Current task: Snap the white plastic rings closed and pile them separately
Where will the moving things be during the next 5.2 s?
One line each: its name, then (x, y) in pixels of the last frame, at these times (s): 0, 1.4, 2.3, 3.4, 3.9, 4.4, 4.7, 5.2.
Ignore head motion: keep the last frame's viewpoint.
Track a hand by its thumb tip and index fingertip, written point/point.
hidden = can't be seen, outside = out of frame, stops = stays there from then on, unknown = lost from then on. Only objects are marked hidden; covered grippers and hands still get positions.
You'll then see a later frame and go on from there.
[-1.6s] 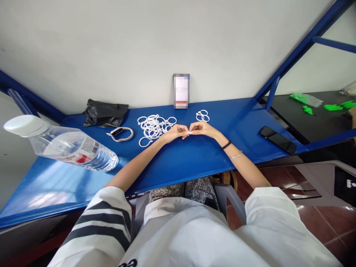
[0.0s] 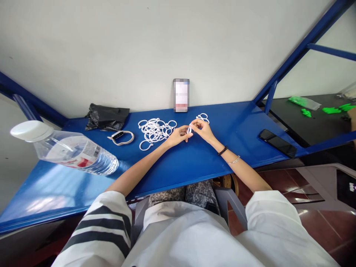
left hand: (193, 134)/(193, 129) (195, 137)/(191, 129) (194, 135)/(189, 129) (193, 132)/(189, 127) (193, 133)/(186, 133) (187, 124)/(188, 132) (189, 126)/(188, 133) (190, 129)/(187, 132)

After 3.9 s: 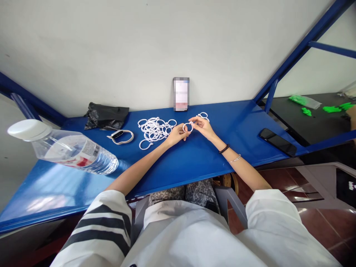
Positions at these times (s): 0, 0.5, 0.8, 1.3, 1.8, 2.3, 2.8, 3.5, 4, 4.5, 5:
left hand: (193, 132)/(186, 132) (187, 123)/(188, 131) (189, 125)/(188, 132) (190, 128)/(187, 131) (187, 125)/(185, 125) (190, 128)/(185, 119) (191, 129)/(188, 126) (191, 129)/(190, 127) (192, 130)/(190, 128) (192, 131)/(191, 128) (190, 127)/(191, 130)

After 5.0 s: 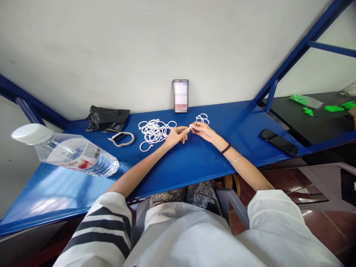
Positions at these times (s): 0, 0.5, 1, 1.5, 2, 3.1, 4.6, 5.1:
white plastic snap ring: (187, 130) (185, 130) (186, 123) (185, 123) (184, 126) (189, 125) (207, 126) (207, 126)
white plastic snap ring: (172, 125) (172, 125) (172, 125) (172, 125) (172, 125) (172, 125) (180, 131) (183, 131)
left hand: (190, 128)/(191, 131) (184, 122)/(187, 133) (186, 126)/(186, 127) (185, 124)/(187, 127) (187, 126)/(185, 134) (188, 126)/(189, 131) (186, 135)/(194, 135) (188, 135)/(194, 132)

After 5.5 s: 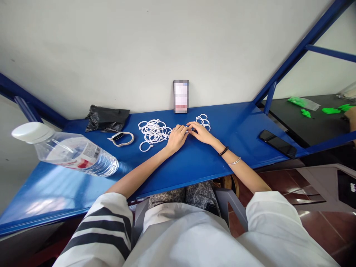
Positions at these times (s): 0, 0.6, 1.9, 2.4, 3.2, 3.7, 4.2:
left hand: (188, 133)/(189, 130) (185, 127)/(186, 127) (185, 127)/(183, 124) (190, 131)/(187, 120) stops
right hand: (189, 131)/(188, 132) (189, 130)/(186, 126) (190, 127)/(190, 123) (190, 126)/(190, 125) (190, 125)/(189, 121) stops

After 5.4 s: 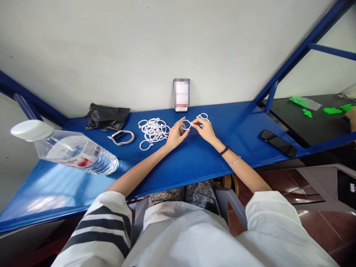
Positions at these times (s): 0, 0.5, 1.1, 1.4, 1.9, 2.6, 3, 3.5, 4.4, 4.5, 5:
left hand: (190, 130)/(186, 118) (187, 126)/(187, 124) (186, 125)/(187, 130) (190, 128)/(189, 129) (185, 124)/(186, 126) (187, 127)/(188, 120) stops
right hand: (191, 123)/(191, 125) (192, 122)/(191, 122) (192, 124)/(190, 120) (192, 123)/(189, 121) (190, 125)/(188, 123) (192, 124)/(188, 121) stops

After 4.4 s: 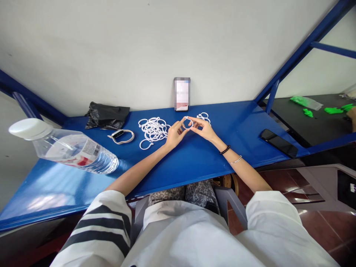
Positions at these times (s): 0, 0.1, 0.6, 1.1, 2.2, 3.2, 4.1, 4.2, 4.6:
right hand: (190, 128)/(186, 118) (190, 128)/(186, 118) (191, 128)/(186, 119) (190, 127)/(185, 122) (192, 123)/(191, 122) (191, 125)/(189, 123) (191, 124)/(189, 124) (191, 124)/(189, 123) (189, 126)/(188, 131)

